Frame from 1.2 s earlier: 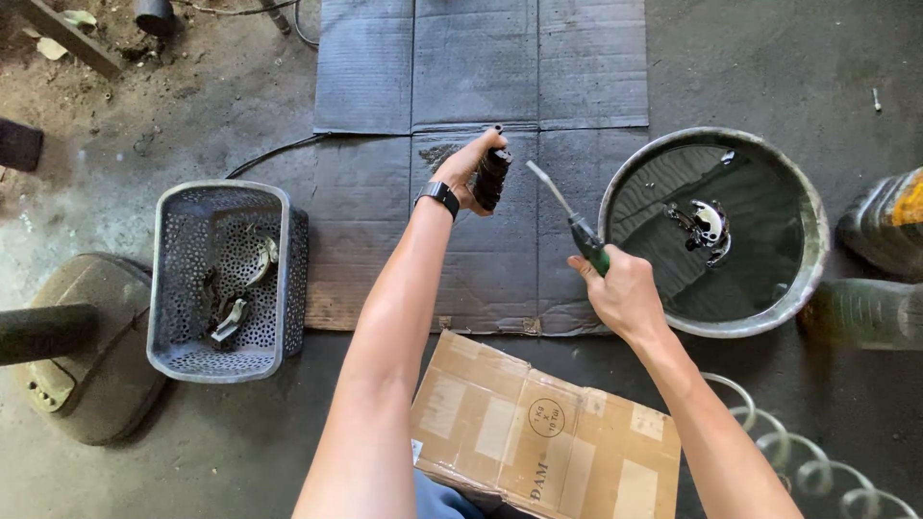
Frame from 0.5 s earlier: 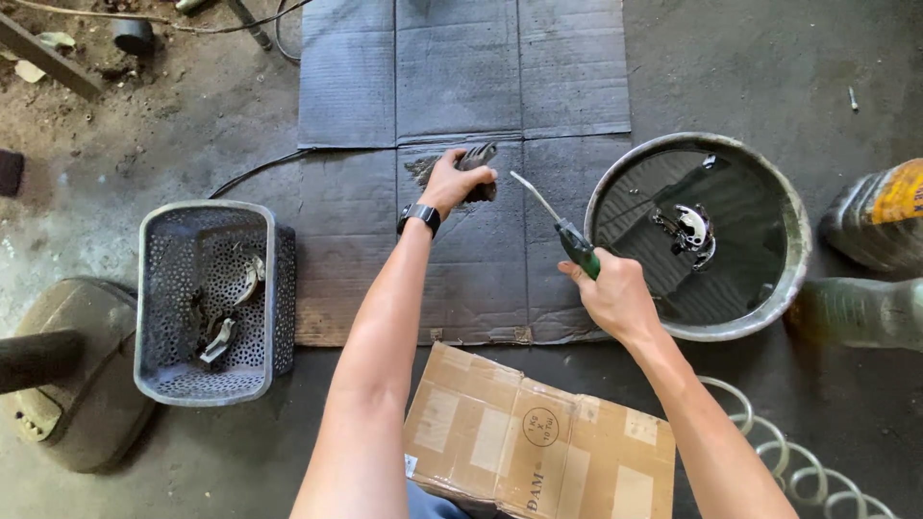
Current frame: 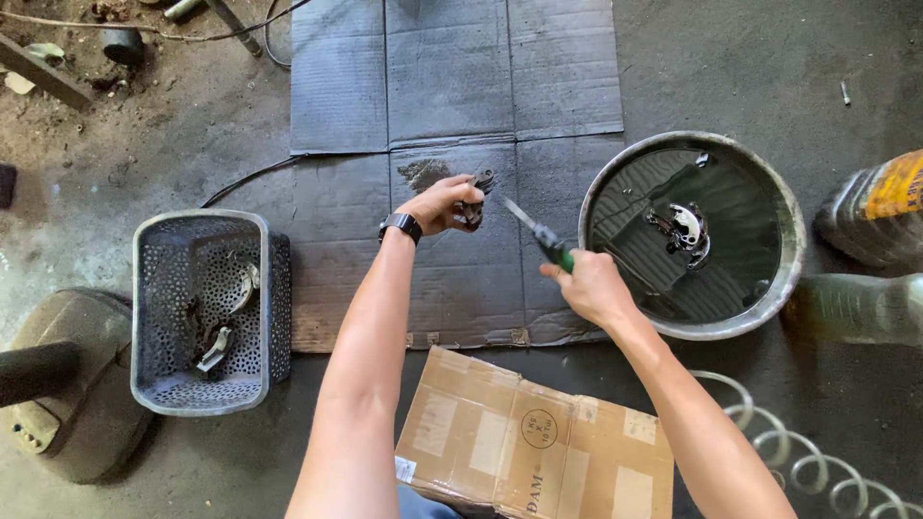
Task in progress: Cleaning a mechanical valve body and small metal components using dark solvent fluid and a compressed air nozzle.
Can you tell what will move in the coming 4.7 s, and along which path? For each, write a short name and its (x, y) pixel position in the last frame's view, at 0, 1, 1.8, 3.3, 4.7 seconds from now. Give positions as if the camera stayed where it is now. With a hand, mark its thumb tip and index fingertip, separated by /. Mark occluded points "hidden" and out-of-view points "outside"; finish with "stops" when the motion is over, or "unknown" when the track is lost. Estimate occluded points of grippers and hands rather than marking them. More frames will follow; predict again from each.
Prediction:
dark metal valve body: (472, 199) (474, 173) (475, 199) (361, 192) (213, 259)
green air blow gun: (552, 247) (552, 268) (558, 238) (605, 324) (590, 347)
left hand: (479, 196)/(485, 185) (459, 162)/(486, 170) (479, 186)/(476, 192) (376, 226)/(307, 160) (615, 233)/(617, 206)
right hand: (548, 267)/(554, 266) (542, 286)/(563, 296) (546, 259)/(565, 262) (584, 347)/(598, 334) (603, 328)/(601, 316)

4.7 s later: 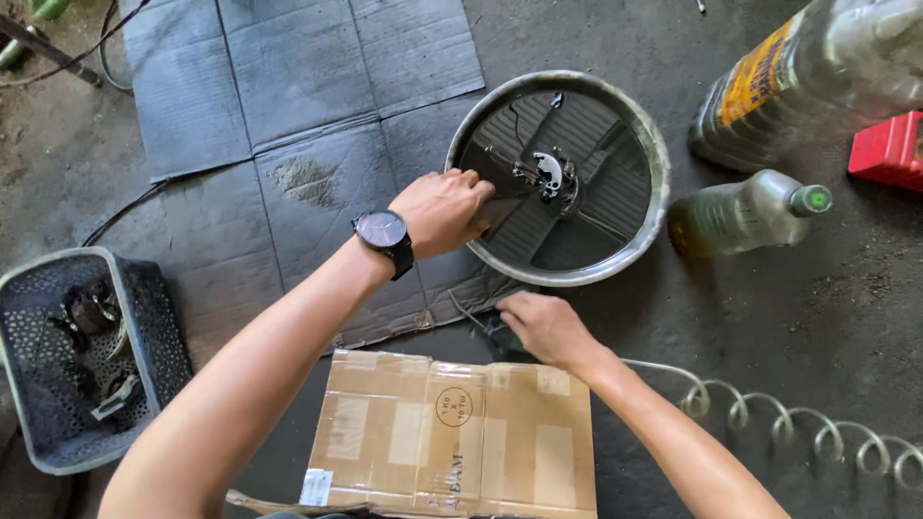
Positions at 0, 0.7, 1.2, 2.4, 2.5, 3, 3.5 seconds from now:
green air blow gun: (505, 339) (563, 368) stops
left hand: (484, 227)/(480, 199) (480, 276)/(475, 257) (483, 267)/(483, 240) (476, 394)/(479, 375) (476, 399)/(479, 379) (484, 412)/(490, 377) (482, 412)/(490, 372)
right hand: (503, 321)/(500, 309) (521, 304)/(521, 296) (511, 318)/(513, 309) (497, 398)/(486, 357) (497, 400)/(487, 370) (494, 412)/(485, 385) (491, 410)/(488, 371)

